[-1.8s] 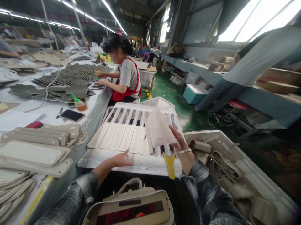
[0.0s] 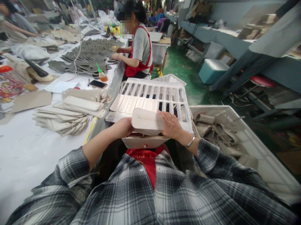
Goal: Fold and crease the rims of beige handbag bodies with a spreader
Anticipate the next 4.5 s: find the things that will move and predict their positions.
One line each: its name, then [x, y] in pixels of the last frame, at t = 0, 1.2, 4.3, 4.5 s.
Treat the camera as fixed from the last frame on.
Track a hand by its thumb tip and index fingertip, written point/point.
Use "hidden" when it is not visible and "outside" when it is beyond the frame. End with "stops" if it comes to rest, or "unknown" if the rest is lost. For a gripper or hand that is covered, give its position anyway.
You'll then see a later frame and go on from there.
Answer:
cream lining insert with oblong base: [148, 121] [140, 133] [150, 129] [149, 132]
left hand: [134, 130]/[140, 125] [126, 131]/[125, 120] [145, 136]/[145, 128] [123, 131]/[121, 134]
right hand: [158, 128]/[158, 111] [147, 137]/[144, 127] unknown

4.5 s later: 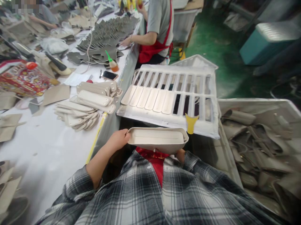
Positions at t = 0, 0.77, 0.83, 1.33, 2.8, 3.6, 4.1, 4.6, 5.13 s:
beige handbag body: [158, 144] [152, 143] [152, 142] [156, 144] [156, 144] [156, 142] [154, 143] [151, 140] [151, 140]
cream lining insert with oblong base: [158, 136] [153, 137] [152, 136] [156, 136] [156, 136] [156, 135] [154, 136] [148, 137] [148, 137]
left hand: [128, 133]/[126, 136] [127, 135]/[126, 141] [128, 134]/[127, 140] [131, 131]/[128, 140] [132, 134]/[127, 138] [131, 132]/[127, 137] [129, 129]/[126, 136] [173, 155]/[177, 143] [174, 154]/[177, 145]

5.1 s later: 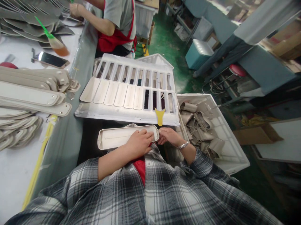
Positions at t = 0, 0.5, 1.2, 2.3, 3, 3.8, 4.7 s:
beige handbag body: [127, 139] [126, 140] [129, 142] [135, 143] [131, 138] [128, 139] [128, 141]
cream lining insert with oblong base: [124, 137] [124, 137] [128, 135] [138, 137] [137, 137] [128, 137] [128, 137]
left hand: [151, 149]/[153, 139] [151, 149]/[153, 138] [92, 137]/[88, 141] [141, 130]/[143, 131] [137, 131]/[141, 128] [115, 134]/[123, 131] [106, 135]/[110, 134]
right hand: [158, 131]/[158, 136] [153, 132]/[158, 136] [151, 134]/[156, 137] [152, 128]/[151, 130] [145, 128]/[148, 127] [127, 130]/[130, 128] [139, 128]/[141, 127]

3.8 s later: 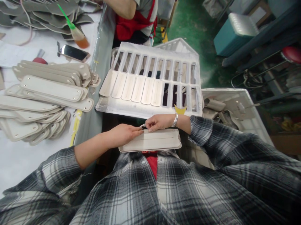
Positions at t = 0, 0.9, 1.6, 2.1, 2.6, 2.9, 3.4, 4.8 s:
left hand: [136, 135]/[144, 132] [128, 137]/[131, 135] [164, 152]/[163, 151] [165, 148]/[163, 147] [163, 148]/[159, 146] [160, 145]/[159, 144] [147, 145]/[144, 146] [121, 149]/[121, 143]
right hand: [150, 133]/[152, 130] [162, 132]/[164, 130] [179, 152]/[176, 152] [178, 148]/[177, 146] [173, 147]/[171, 155] [165, 147]/[162, 152] [156, 145]/[153, 151] [126, 147]/[121, 159]

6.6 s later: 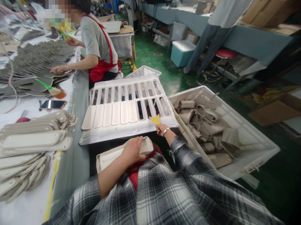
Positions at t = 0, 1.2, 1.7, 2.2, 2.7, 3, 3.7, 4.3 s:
beige handbag body: [123, 156] [132, 158] [129, 159] [128, 158] [129, 159] [130, 159] [127, 156] [124, 160]
cream lining insert with oblong base: [118, 155] [132, 152] [129, 154] [128, 153] [129, 154] [130, 155] [131, 149] [121, 157]
yellow plastic spreader: [156, 121] [150, 141] [151, 143] [151, 140] [151, 142] [151, 142] [145, 124] [164, 149]
left hand: [145, 157]/[143, 138] [144, 133]/[145, 130] [143, 137]/[141, 141] [141, 135]/[141, 140] [141, 138]/[139, 145] [141, 140]/[139, 146] [136, 155]/[128, 138] [148, 152]/[145, 135]
right hand: [154, 124]/[156, 127] [146, 134]/[151, 138] [145, 137]/[149, 137] [141, 135]/[146, 135] [143, 138]/[146, 136] [141, 139]/[145, 137] [142, 125]/[141, 124] [157, 147]/[157, 148]

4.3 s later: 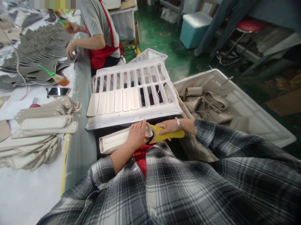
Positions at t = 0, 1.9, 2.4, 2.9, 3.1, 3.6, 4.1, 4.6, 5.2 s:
beige handbag body: [125, 141] [123, 140] [123, 140] [122, 142] [119, 144] [119, 142] [122, 141] [123, 140] [118, 148]
cream lining insert with oblong base: [122, 139] [118, 138] [117, 138] [113, 140] [116, 139] [117, 137] [121, 137] [122, 136] [113, 142]
yellow plastic spreader: [165, 134] [156, 112] [147, 112] [144, 117] [126, 125] [112, 127] [102, 127] [113, 128] [125, 140]
left hand: [148, 136]/[146, 120] [146, 136]/[144, 122] [146, 135]/[144, 124] [132, 140]/[133, 128] [88, 143]/[89, 133] [81, 138]/[102, 133] [91, 140]/[104, 139] [97, 135]/[107, 133] [90, 145]/[100, 140]
right hand: [157, 131]/[157, 132] [148, 108]/[150, 109] [141, 111]/[143, 112] [137, 115]/[141, 117] [120, 126]/[127, 128] [97, 129]/[108, 127] [87, 141]/[99, 136] [96, 136]/[108, 133] [119, 138]/[126, 139]

